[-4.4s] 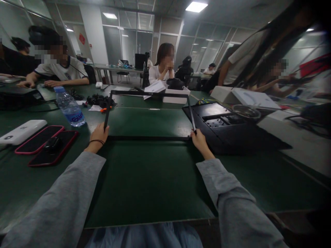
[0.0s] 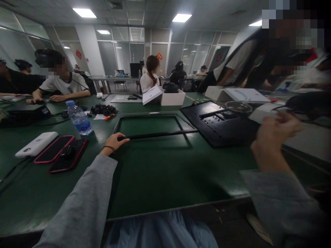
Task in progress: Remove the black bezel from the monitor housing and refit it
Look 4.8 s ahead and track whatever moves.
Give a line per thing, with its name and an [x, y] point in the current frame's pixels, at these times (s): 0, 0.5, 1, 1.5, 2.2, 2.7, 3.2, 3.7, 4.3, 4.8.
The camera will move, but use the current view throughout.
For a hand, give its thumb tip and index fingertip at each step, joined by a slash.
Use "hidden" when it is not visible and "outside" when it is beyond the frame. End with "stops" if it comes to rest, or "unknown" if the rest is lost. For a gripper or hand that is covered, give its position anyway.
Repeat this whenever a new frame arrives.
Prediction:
black monitor bezel: [153, 124] [154, 112] [160, 101] [156, 111] [156, 124] [154, 124] stops
black monitor housing: [221, 123] [225, 123] [187, 125] [155, 127] stops
left hand: [128, 139]/[124, 138] [128, 133]/[123, 133] [126, 131]/[120, 131] [128, 133]/[122, 132] [132, 146]/[126, 144] [131, 140]/[127, 141] [118, 134]/[116, 133] [118, 137]/[115, 136] [117, 134]/[113, 134] [116, 132]/[115, 138]

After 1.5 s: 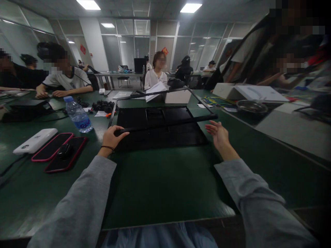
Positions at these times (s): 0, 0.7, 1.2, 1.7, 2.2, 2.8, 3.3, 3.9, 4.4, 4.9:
black monitor bezel: [159, 109] [158, 123] [157, 123] stops
left hand: [128, 132]/[123, 130] [133, 146]/[127, 143] [131, 140]/[127, 140] [118, 133]/[116, 131] [118, 135]/[115, 134] [117, 133]/[114, 131] [116, 130]/[115, 136] [114, 125]/[102, 115] [116, 126]/[105, 116] [115, 131]/[115, 129]
right hand: [218, 120]/[210, 123] [200, 129]/[199, 124] [198, 130]/[199, 126] stops

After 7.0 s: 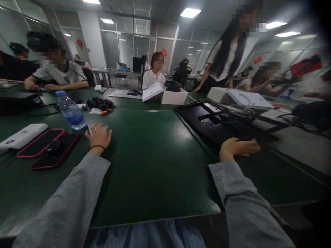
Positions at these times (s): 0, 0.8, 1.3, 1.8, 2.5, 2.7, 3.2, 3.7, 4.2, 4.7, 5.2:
black monitor bezel: hidden hidden [167, 100] [157, 112] [156, 107] [158, 111] [152, 126] stops
left hand: [110, 131]/[109, 128] [110, 132]/[109, 128] [109, 125]/[99, 119] [113, 123]/[111, 126] [108, 122]/[109, 127] [115, 126]/[113, 128] [113, 134]/[111, 135] [112, 134]/[110, 136] [111, 134]/[108, 133] [112, 134]/[110, 134] [129, 144]/[126, 138]

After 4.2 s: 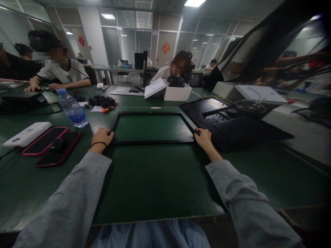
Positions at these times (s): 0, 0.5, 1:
left hand: [113, 132]/[110, 131] [113, 132]/[112, 132] [131, 142]/[128, 136]

